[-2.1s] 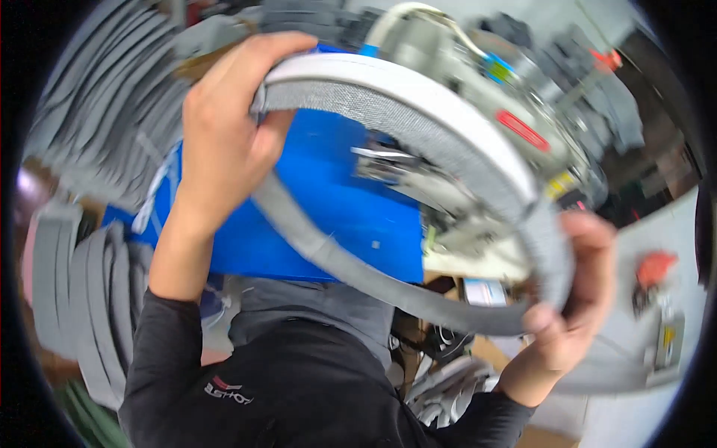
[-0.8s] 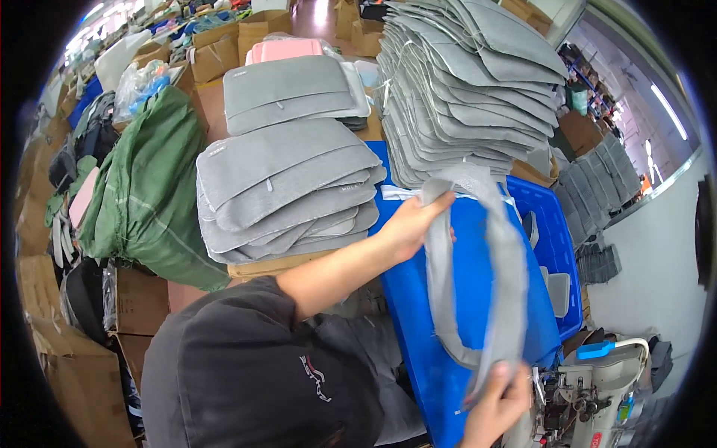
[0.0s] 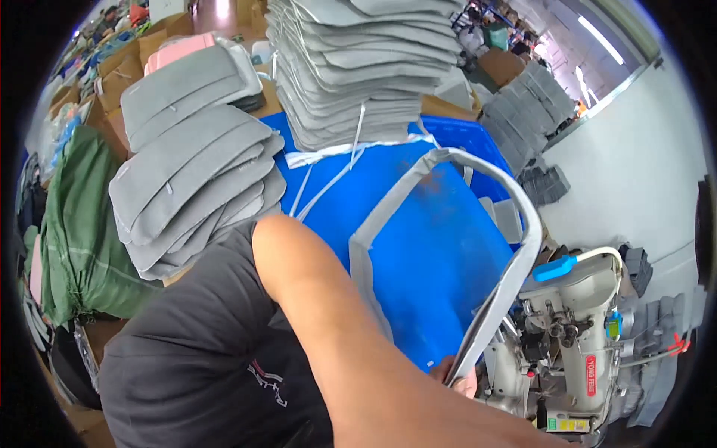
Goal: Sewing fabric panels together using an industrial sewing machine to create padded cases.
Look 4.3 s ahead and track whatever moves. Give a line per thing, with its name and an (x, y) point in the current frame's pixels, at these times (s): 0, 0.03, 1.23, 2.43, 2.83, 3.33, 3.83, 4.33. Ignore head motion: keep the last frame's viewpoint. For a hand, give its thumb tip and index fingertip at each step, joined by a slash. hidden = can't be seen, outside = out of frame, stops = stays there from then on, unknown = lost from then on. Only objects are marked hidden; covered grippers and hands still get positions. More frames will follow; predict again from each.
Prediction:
gray fabric zippered gusset loop: (510, 280) (509, 283) (607, 166) (496, 126) (469, 135) (413, 129) (441, 264) (447, 271)
gray padded case panel with logo: (181, 168) (181, 168) (340, 162) (397, 267) (394, 270) (389, 266) stops
left hand: outside outside (366, 229)/(370, 196) (383, 275)/(384, 254) (380, 275)/(382, 252) (343, 213)/(370, 218) (333, 197)/(324, 192) (403, 224)/(423, 203)
right hand: (460, 384)/(447, 366) (461, 384)/(446, 364) (564, 392)/(538, 378) (655, 303)/(633, 305) (635, 301)/(611, 298) (540, 324)/(519, 319) (419, 311)/(418, 319) (420, 310)/(433, 319)

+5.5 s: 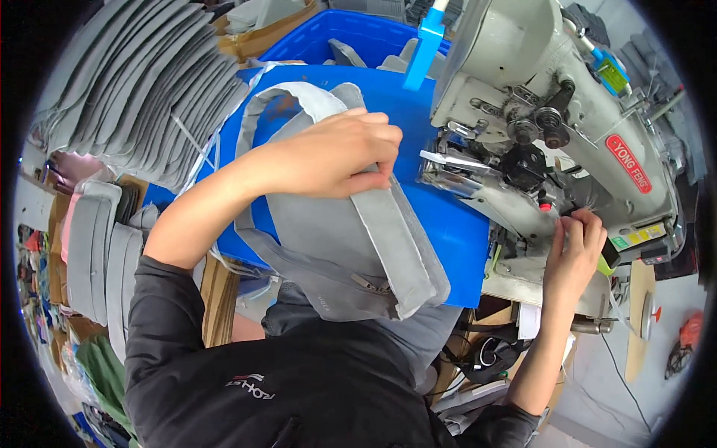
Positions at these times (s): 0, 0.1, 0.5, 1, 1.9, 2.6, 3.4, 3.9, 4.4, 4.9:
gray fabric zippered gusset loop: (379, 213) (373, 212) (353, 246) (200, 210) (246, 225) (245, 213) (211, 171) (208, 165) (215, 156) (371, 223)
gray padded case panel with logo: (336, 224) (334, 224) (319, 238) (277, 231) (282, 201) (289, 189) (313, 230) (312, 242) (311, 243) (330, 224)
left hand: (381, 185)/(377, 179) (375, 188)/(371, 182) (347, 227)/(348, 213) (300, 273)/(293, 269) (296, 300)/(318, 275) (309, 313)/(336, 272) (311, 229)/(341, 218) (321, 230)/(314, 216) (332, 226)/(333, 207) (377, 201)/(371, 183)
right hand: (562, 225)/(568, 220) (564, 228)/(569, 224) (386, 319)/(406, 280) (371, 297)/(378, 285) (377, 290)/(384, 274) (380, 281)/(388, 261) (381, 248)/(390, 241) (379, 253)/(391, 249) (382, 255)/(400, 257) (394, 252)/(406, 238)

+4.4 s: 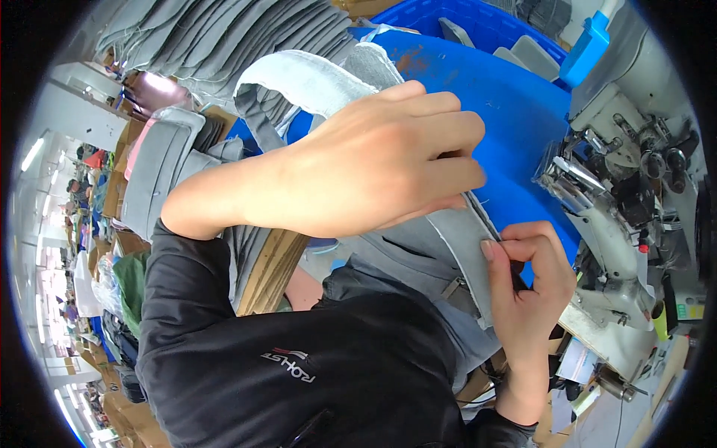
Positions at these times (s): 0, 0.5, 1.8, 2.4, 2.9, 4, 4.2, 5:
gray fabric zippered gusset loop: (330, 92) (484, 208) (537, 174) (539, 177) (535, 131) (538, 154) (538, 145) (540, 131)
gray padded case panel with logo: (403, 213) (422, 197) (482, 177) (496, 160) (483, 132) (501, 126) (497, 121) (494, 119)
left hand: (449, 200)/(458, 179) (501, 186)/(498, 165) (529, 99)/(539, 69) (507, 244)/(536, 231) (524, 210)/(538, 197) (509, 202)/(537, 189) (513, 196)/(541, 180) (514, 182)/(544, 174)
right hand: (486, 245)/(504, 252) (496, 246)/(512, 234) (556, 180)/(549, 178) (531, 228)/(540, 211) (548, 191)/(551, 179) (537, 194)/(530, 211) (538, 189)/(530, 199) (541, 180)/(536, 179)

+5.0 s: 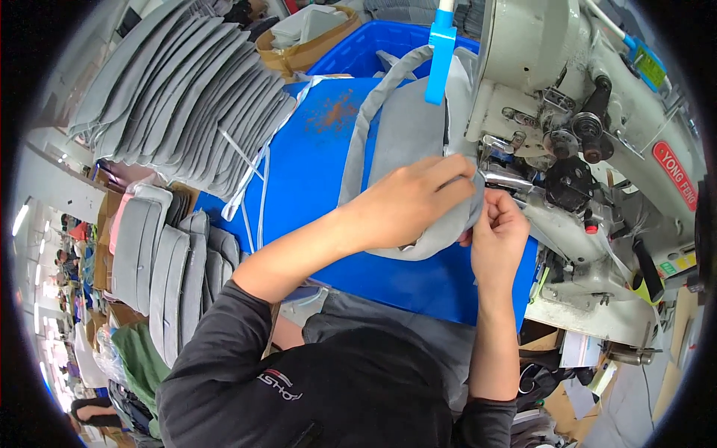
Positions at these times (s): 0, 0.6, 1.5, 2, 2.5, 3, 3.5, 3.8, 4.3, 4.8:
gray fabric zippered gusset loop: (459, 148) (459, 141) (426, 220) (422, 227) (427, 212) (449, 252) (447, 267) (436, 274) (457, 178) (459, 176)
gray padded case panel with logo: (411, 151) (407, 143) (417, 141) (383, 168) (383, 195) (372, 227) (376, 238) (380, 234) (383, 205) (386, 191)
left hand: (441, 206)/(468, 190) (444, 194)/(469, 178) (443, 219)/(465, 194) (436, 219)/(454, 201) (441, 190)/(439, 176) (440, 223)/(452, 218) (435, 247)/(467, 224) (436, 264)/(463, 239) (441, 241)/(468, 219) (437, 238)/(465, 212)
right hand: (473, 194)/(469, 194) (474, 190)/(469, 191) (443, 212)/(445, 209) (455, 208)/(460, 217) (446, 207)/(454, 217) (472, 200)/(471, 213) (476, 202)/(467, 225) (478, 209)/(475, 230) (474, 216)/(469, 232) (473, 221)/(471, 240)

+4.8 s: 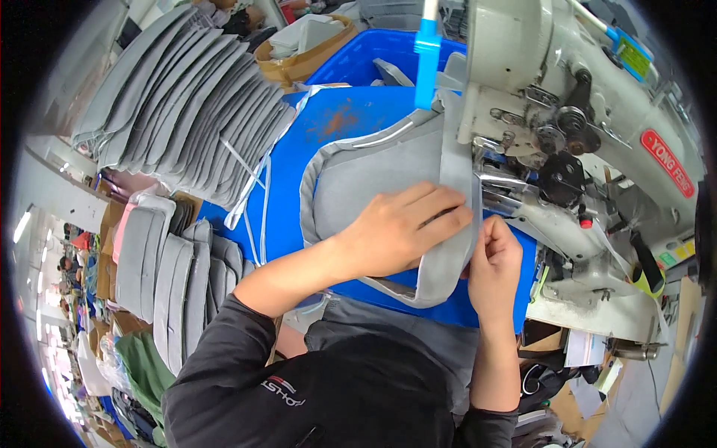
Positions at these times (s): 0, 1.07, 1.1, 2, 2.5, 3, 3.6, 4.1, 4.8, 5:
gray fabric zippered gusset loop: (454, 179) (454, 161) (452, 160) (426, 258) (445, 262) (459, 257) (462, 259) (461, 241) (458, 175) (455, 165)
gray padded case panel with logo: (383, 196) (396, 173) (394, 172) (382, 274) (391, 275) (395, 270) (406, 229) (405, 184) (414, 166) (412, 154)
left hand: (434, 240)/(461, 214) (436, 223)/(462, 201) (433, 226)/(461, 205) (440, 220)/(460, 192) (432, 227)/(470, 193) (452, 215)/(473, 190) (448, 233)/(472, 204) (442, 222)/(468, 186) (446, 236)/(470, 216) (441, 217)/(465, 198)
right hand: (470, 223)/(468, 241) (422, 205)/(429, 199) (423, 205)/(430, 198) (466, 204)/(460, 227) (464, 229)/(472, 206) (482, 207)/(480, 194) (482, 205)/(478, 192) (483, 204)/(477, 192) (468, 216)/(466, 237) (465, 206)/(465, 222)

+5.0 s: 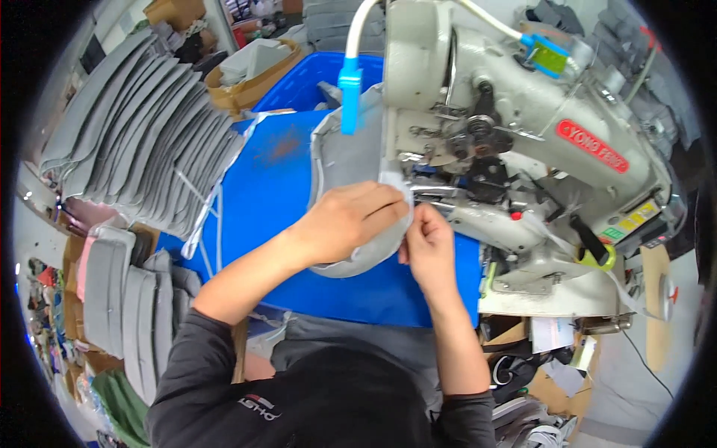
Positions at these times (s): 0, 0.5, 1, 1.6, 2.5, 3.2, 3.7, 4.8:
gray fabric zippered gusset loop: (390, 179) (391, 177) (396, 188) (350, 219) (378, 269) (391, 259) (396, 237) (398, 230)
gray padded case panel with logo: (350, 174) (353, 170) (354, 184) (345, 160) (316, 230) (318, 223) (316, 210) (318, 194)
left hand: (380, 228)/(401, 209) (374, 227)/(390, 215) (394, 245)/(408, 231) (381, 212)/(386, 191) (378, 244)/(399, 221) (374, 246)/(400, 223) (372, 229)/(401, 205) (384, 214)/(406, 196)
right hand: (403, 216)/(404, 231) (386, 231)/(384, 250) (383, 237)/(389, 239) (361, 211)/(372, 226) (394, 231)/(396, 250) (405, 233)/(407, 259) (414, 211)/(405, 237) (416, 205)/(410, 229)

